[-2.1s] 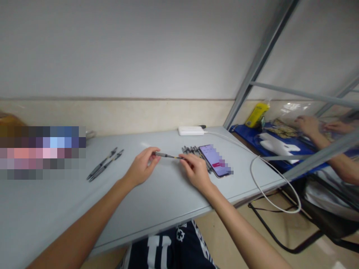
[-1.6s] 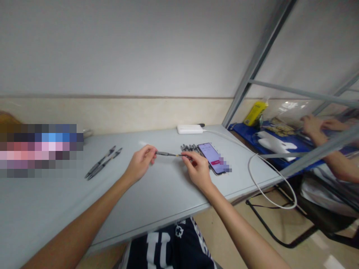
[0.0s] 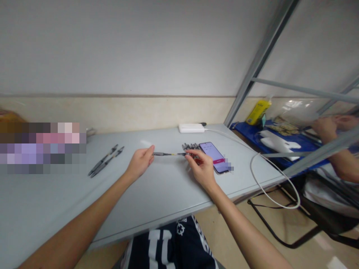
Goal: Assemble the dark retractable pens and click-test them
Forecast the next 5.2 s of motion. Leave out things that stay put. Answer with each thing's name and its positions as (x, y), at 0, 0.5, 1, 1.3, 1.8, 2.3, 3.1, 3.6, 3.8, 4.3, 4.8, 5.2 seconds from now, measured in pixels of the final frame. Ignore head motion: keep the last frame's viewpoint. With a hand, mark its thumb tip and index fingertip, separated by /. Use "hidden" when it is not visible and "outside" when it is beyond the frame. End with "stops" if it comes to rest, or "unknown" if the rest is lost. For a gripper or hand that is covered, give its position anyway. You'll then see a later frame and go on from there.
left hand: (155, 146)/(150, 162) (150, 143)/(145, 158) (149, 143)/(145, 158) (149, 143)/(145, 159) (151, 144)/(146, 159) (150, 144)/(146, 159) (158, 147)/(152, 162) (163, 153)/(162, 155) (161, 151)/(159, 151) stops
right hand: (187, 155)/(185, 153) (194, 151)/(193, 150) (195, 151)/(194, 150) (195, 150)/(195, 149) (194, 150)/(194, 149) (194, 150)/(193, 150) (184, 157)/(183, 154) (189, 153)/(190, 170) (184, 157)/(183, 155) (185, 157)/(185, 151) (184, 157)/(183, 160) (183, 159)/(183, 152)

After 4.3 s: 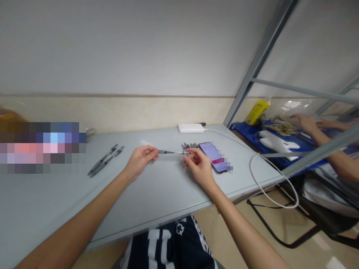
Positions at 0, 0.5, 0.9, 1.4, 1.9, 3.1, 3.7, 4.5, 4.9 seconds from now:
dark retractable pen: (174, 152) (174, 156) (173, 155) (173, 155) (172, 156) (175, 158) (177, 157) (183, 153) (187, 150)
left hand: (159, 152)/(158, 152) (160, 153)/(158, 153) (159, 152)/(157, 152) (159, 153)/(157, 153) (159, 152)/(156, 155) (167, 161)/(166, 164) (170, 161)/(169, 162) (171, 158)/(171, 156) (155, 147)/(157, 150)
right hand: (184, 157)/(185, 151) (184, 157)/(182, 160) (183, 159)/(182, 152) (182, 157)/(183, 157) (182, 159)/(180, 157) (184, 157)/(183, 158) (185, 155)/(186, 160) (191, 139)/(187, 139) (200, 126)/(198, 137)

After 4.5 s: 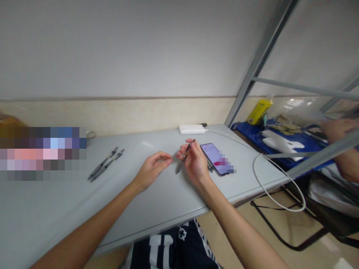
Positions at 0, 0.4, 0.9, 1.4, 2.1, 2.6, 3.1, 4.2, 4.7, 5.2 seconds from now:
dark retractable pen: (185, 156) (188, 153) (190, 151) (191, 149) (192, 149) (184, 158) hidden (187, 161) (187, 161) hidden
dark retractable pen: (107, 165) (107, 165) (107, 165) (107, 165) (107, 165) (107, 165) (107, 165) (110, 167) (117, 165) (159, 158)
dark retractable pen: (103, 163) (103, 163) (103, 163) (103, 163) (103, 163) (103, 163) (103, 163) (106, 167) (110, 167) (117, 162)
left hand: (172, 161)/(172, 159) (156, 150)/(158, 153) (152, 147)/(154, 150) (152, 147)/(154, 151) (153, 149)/(155, 152) (155, 154)/(156, 153) (154, 156)/(156, 157) (129, 153)/(132, 149) (137, 150)/(135, 150) (161, 156)/(163, 157)
right hand: (193, 141)/(188, 141) (202, 128)/(200, 139) (204, 128)/(202, 140) (207, 126)/(207, 138) (205, 126)/(205, 137) (181, 136)/(175, 138) (174, 150)/(176, 151) (158, 170)/(159, 170) (161, 167)/(160, 167) (160, 164)/(158, 154)

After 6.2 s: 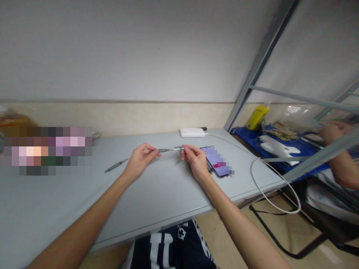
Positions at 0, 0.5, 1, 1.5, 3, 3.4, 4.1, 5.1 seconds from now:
dark retractable pen: (172, 149) (175, 155) (173, 159) (174, 165) (165, 166) (172, 158) (173, 156) (172, 151)
left hand: (160, 151)/(155, 152) (163, 160)/(158, 159) (161, 155)/(156, 156) (165, 162)/(167, 163) (157, 155)/(152, 169) (159, 154)/(160, 157) (159, 153)/(157, 153) (157, 150)/(153, 153)
right hand: (185, 147)/(182, 146) (174, 163)/(176, 169) (179, 155)/(183, 167) (177, 162)/(180, 171) (168, 171)/(169, 172) (177, 159)/(177, 168) (182, 154)/(179, 159) (181, 154)/(183, 146)

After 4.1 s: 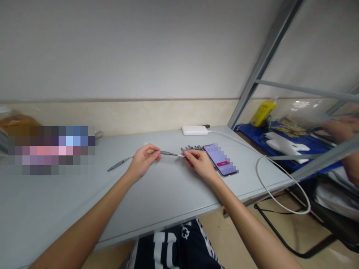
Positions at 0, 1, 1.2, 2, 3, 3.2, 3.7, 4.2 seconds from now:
dark retractable pen: (176, 155) (175, 150) (175, 151) (169, 149) (171, 149) (172, 149) (172, 151) (175, 155)
left hand: (161, 151)/(159, 152) (159, 149)/(155, 152) (159, 149)/(155, 153) (156, 146)/(151, 153) (156, 146)/(152, 153) (157, 147)/(153, 153) (158, 146)/(154, 154) (162, 150)/(159, 152)
right hand: (184, 152)/(181, 157) (184, 152)/(186, 144) (185, 150)/(184, 151) (197, 147)/(198, 144) (195, 149)/(195, 145) (192, 150)/(193, 146) (186, 152)/(186, 147) (190, 150)/(190, 168)

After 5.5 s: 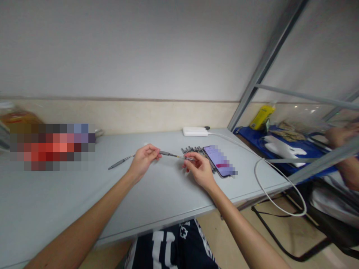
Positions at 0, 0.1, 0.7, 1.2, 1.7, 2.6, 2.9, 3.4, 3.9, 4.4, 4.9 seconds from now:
dark retractable pen: (176, 155) (176, 156) (175, 158) (175, 157) (177, 156) (177, 159) (177, 163) (178, 161) (180, 160) (190, 153) (192, 153)
left hand: (161, 150)/(158, 152) (161, 151)/(159, 152) (162, 151)/(159, 153) (161, 151)/(158, 154) (164, 153)/(162, 157) (167, 158)/(167, 158) (172, 164)/(170, 172) (170, 162)/(173, 165) (178, 165)/(179, 165) (162, 152)/(165, 156) (163, 154)/(163, 160)
right hand: (183, 161)/(184, 158) (186, 157)/(184, 165) (188, 156)/(187, 169) (185, 160)/(184, 160) (187, 157)/(184, 157) (187, 156)/(188, 164) (186, 158)/(182, 159) (187, 159)/(182, 161) (189, 150)/(185, 154) (200, 125)/(199, 140) (201, 125)/(202, 139)

